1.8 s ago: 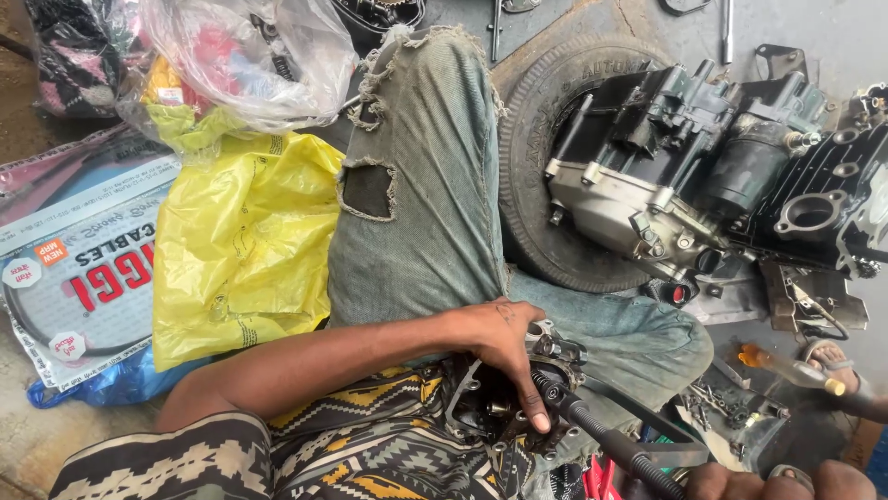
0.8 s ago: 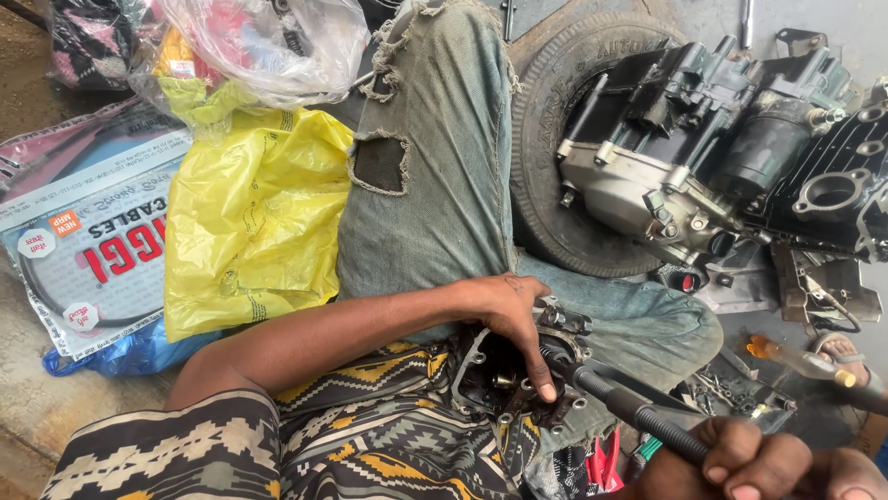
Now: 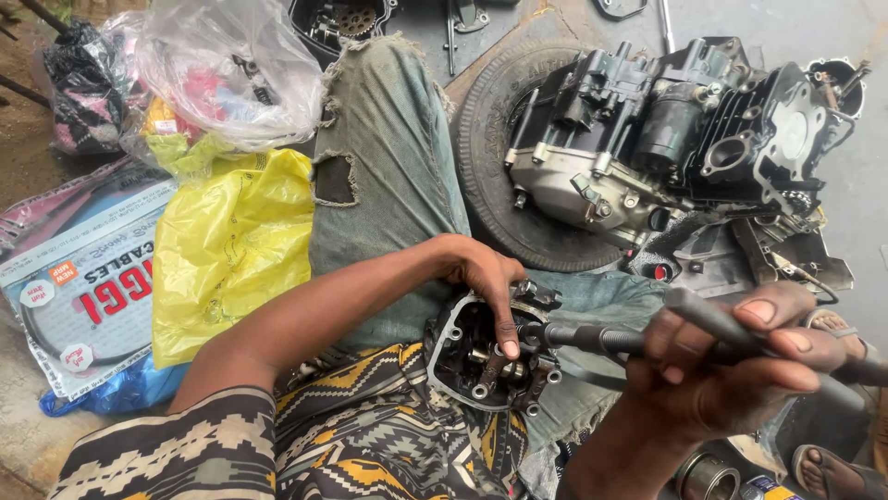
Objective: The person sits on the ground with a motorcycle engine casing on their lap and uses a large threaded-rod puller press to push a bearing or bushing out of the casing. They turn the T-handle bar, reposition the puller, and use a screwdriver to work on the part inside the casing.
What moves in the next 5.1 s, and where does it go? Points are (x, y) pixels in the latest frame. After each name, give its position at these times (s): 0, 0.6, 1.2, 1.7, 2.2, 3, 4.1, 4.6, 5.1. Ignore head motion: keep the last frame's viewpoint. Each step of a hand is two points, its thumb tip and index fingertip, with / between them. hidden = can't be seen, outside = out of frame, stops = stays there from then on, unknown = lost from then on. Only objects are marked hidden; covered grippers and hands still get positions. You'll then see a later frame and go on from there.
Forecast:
C-frame puller press with T-handle: (599, 339) (599, 361) (623, 346) (637, 337) (633, 335) (623, 339) (637, 334) (628, 344) (646, 338)
left hand: (506, 350)/(519, 305) (492, 352)/(535, 336) (509, 350)/(518, 332) (488, 376)/(564, 310) (520, 385)/(553, 337) (515, 388)/(552, 336) (526, 390)/(580, 324) (517, 395)/(564, 339) (522, 393)/(577, 339)
right hand: (791, 391)/(772, 344) (871, 435)/(727, 388) (846, 381)/(764, 358) (842, 364)/(759, 328) (817, 346)/(743, 317) (765, 316)/(729, 333) (737, 323)/(713, 311) (812, 401)/(776, 369) (783, 369)/(761, 343)

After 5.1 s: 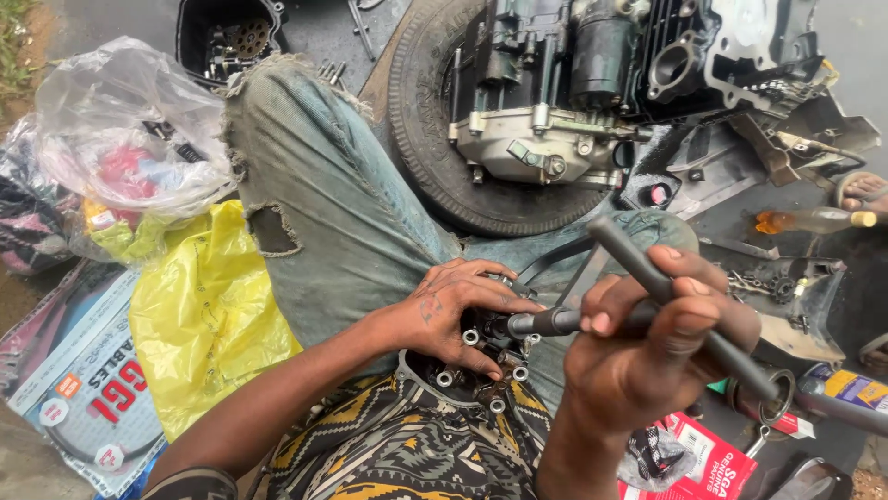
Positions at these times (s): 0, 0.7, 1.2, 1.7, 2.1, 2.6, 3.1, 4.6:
black and silver engine casing: (465, 353) (461, 353) (466, 350) (461, 354) (462, 351) (472, 345) (501, 332) (525, 358)
C-frame puller press with T-handle: (562, 321) (568, 335) (570, 331) (563, 334) (560, 329) (594, 298) (663, 268) (510, 307)
black and white checked rag: (652, 458) (652, 458) (652, 458) (652, 458) (652, 458) (652, 458) (652, 458) (617, 420)
left hand: (493, 384)/(536, 312) (493, 406)/(555, 318) (495, 408)/(558, 314) (493, 408)/(558, 314) (494, 408)/(554, 308) (537, 390)/(549, 272) (527, 379)/(545, 280) (512, 378)/(543, 282)
right hand: (707, 323)/(686, 293) (704, 378)/(695, 379) (716, 351)/(706, 360) (682, 315)/(680, 330) (596, 324)/(666, 288) (559, 350)/(610, 237) (594, 363)/(614, 244) (630, 430)/(632, 420)

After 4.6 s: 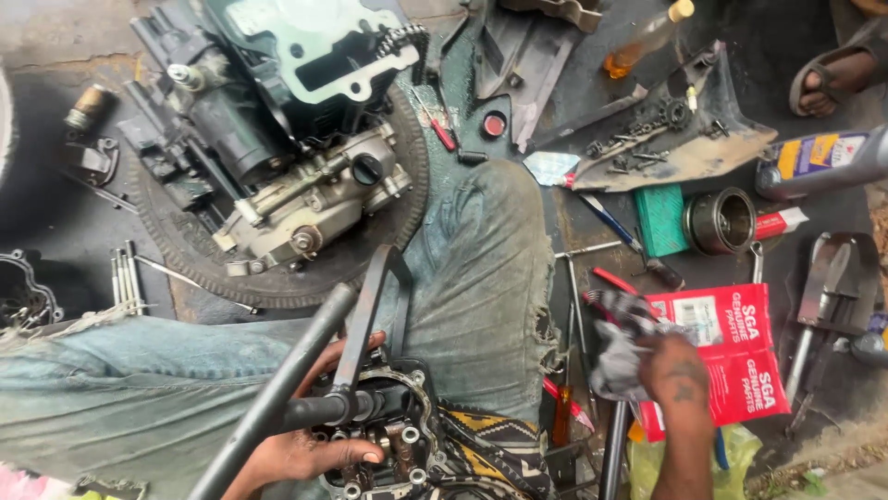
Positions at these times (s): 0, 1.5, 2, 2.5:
black and silver engine casing: (382, 437) hidden (325, 465) (336, 458)
C-frame puller press with T-handle: (340, 396) hidden (370, 381) (397, 399)
red-handled screwdriver: (436, 124) hidden hidden (640, 305)
left hand: (379, 466)/(369, 342) (315, 397)/(353, 342) (307, 485)/(348, 350) (338, 484)/(372, 360)

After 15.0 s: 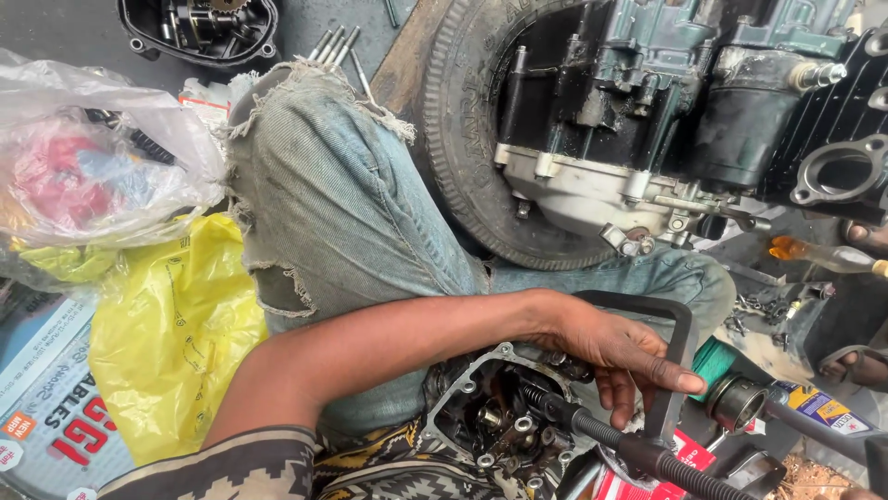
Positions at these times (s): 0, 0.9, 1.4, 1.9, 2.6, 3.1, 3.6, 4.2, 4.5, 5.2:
black and silver engine casing: (506, 424) (511, 417) (504, 421) (508, 417) (516, 447) (492, 420) (492, 421) (486, 405) (485, 400) (488, 393)
C-frame puller press with T-handle: (648, 451) (653, 454) (648, 433) (663, 422) (673, 414) (638, 386) (641, 401) (637, 399) stops
red-handled screwdriver: hidden hidden hidden hidden (728, 392) (624, 408) (600, 454) (597, 463) (592, 466) (587, 461)
left hand: (688, 383)/(663, 415) (701, 393)/(647, 404) (695, 375)/(645, 394) (665, 409)/(640, 370) (617, 474)/(664, 359) (542, 473)/(593, 379) (530, 481)/(596, 389) (517, 472)/(587, 382) (518, 464)/(584, 379) (517, 454)/(586, 376)

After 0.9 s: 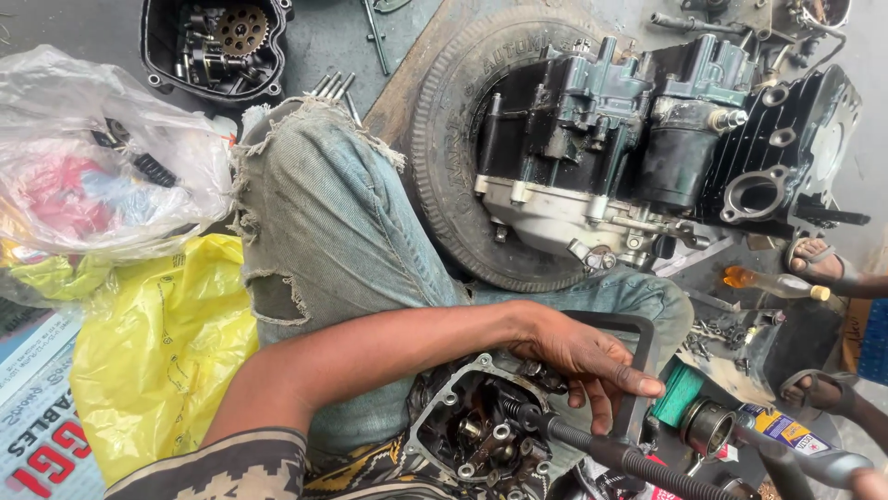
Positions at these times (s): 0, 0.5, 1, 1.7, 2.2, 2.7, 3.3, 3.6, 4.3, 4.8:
black and silver engine casing: (488, 428) (481, 432) (486, 430) (491, 446) (470, 426) (469, 425) (463, 414) (463, 410) (466, 404) (468, 404)
C-frame puller press with T-handle: (617, 451) (612, 432) (625, 422) (623, 401) (596, 382) (597, 394) stops
red-handled screwdriver: hidden hidden hidden (679, 392) (597, 424) (571, 456) (567, 462) (563, 466) (559, 462) (562, 453)
left hand: (651, 387)/(611, 408) (644, 371)/(607, 399) (622, 405)/(604, 380) (580, 458)/(614, 356) (518, 476)/(557, 380) (507, 482)/(558, 386) (495, 478)/(552, 383) (496, 472)/(550, 382) (495, 463)/(551, 380) (498, 461)/(551, 383)

